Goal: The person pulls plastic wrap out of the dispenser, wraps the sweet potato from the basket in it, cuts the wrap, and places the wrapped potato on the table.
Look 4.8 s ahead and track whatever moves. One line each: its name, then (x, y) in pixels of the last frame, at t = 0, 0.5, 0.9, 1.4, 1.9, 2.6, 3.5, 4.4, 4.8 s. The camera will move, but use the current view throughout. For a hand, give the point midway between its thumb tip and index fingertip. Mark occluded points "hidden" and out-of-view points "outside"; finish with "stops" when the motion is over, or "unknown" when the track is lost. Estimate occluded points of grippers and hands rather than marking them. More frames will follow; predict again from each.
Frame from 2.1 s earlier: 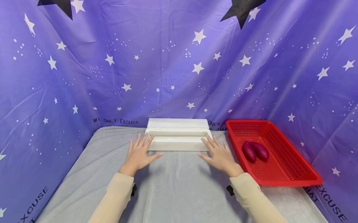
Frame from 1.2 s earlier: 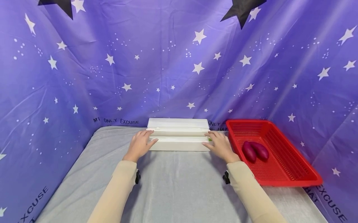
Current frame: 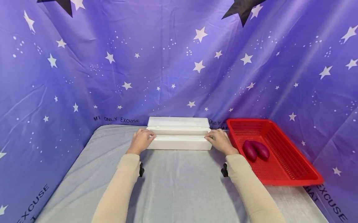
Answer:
clear plastic wrap: (179, 137) (179, 137) (180, 136) (180, 134) (180, 133) (180, 132) (180, 128) (181, 124) (182, 122)
left hand: (158, 137) (155, 135) (155, 134) (155, 132) (154, 128) (153, 125) (151, 120) (148, 114) (146, 110)
right hand: (209, 138) (209, 138) (209, 138) (210, 135) (211, 131) (213, 129) (216, 124) (221, 117) (224, 114)

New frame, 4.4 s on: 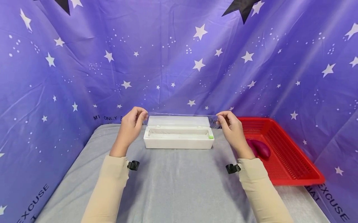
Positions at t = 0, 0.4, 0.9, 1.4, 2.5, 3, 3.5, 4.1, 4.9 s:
clear plastic wrap: (181, 124) (181, 122) (182, 120) (182, 120) (183, 132) (181, 140) (181, 147) (181, 156) (180, 167)
left hand: (147, 113) (145, 110) (143, 107) (141, 107) (147, 124) (149, 135) (151, 147) (149, 165) (151, 187)
right hand: (221, 116) (224, 113) (226, 109) (228, 109) (225, 126) (219, 136) (218, 148) (217, 169) (215, 187)

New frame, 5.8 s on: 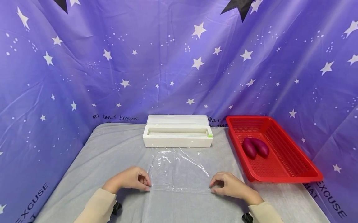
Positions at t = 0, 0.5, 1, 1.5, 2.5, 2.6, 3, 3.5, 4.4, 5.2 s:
left hand: (151, 190) (151, 182) (153, 171) (162, 158) (183, 158) (184, 158) (191, 159) (199, 160) (207, 162) (208, 154)
right hand: (214, 191) (214, 181) (218, 170) (227, 155) (250, 139) (251, 139) (255, 139) (255, 145) (256, 150) (257, 143)

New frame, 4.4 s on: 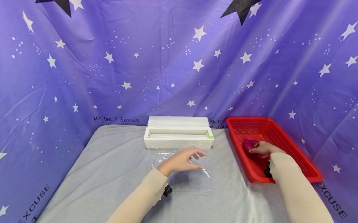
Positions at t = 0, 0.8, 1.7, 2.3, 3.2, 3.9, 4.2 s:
purple sweet potato: (250, 146) (249, 142) (240, 135) (226, 140) (210, 145) (194, 149) (190, 153)
left hand: (207, 163) (209, 155) (214, 145) (218, 138) (211, 144) (193, 148) (188, 152)
right hand: (257, 151) (257, 144) (247, 137) (234, 143) (219, 147) (203, 151) (198, 155)

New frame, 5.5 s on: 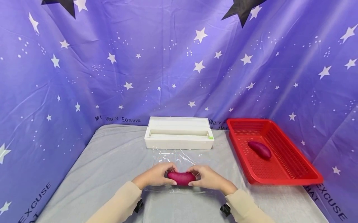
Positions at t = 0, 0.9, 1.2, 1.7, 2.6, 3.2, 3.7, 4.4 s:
left hand: (179, 180) (178, 182) (173, 180) (167, 196) (171, 182) (170, 178) (170, 175) (182, 178)
right hand: (190, 180) (192, 182) (199, 186) (202, 197) (199, 183) (199, 179) (199, 176) (199, 174)

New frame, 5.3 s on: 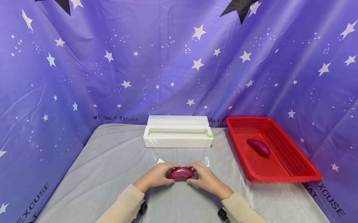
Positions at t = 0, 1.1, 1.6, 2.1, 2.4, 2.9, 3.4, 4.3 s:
clear plastic wrap: (180, 159) (180, 155) (180, 152) (180, 151) (180, 150) (180, 147) (180, 146) (180, 144)
purple sweet potato: (181, 173) (180, 165) (180, 161) (180, 160) (181, 159) (179, 156) (180, 154) (180, 152)
left hand: (179, 175) (176, 165) (177, 158) (182, 160) (182, 158) (180, 155) (181, 151) (180, 152)
right hand: (189, 175) (188, 163) (187, 159) (188, 158) (190, 156) (185, 156) (185, 154) (186, 150)

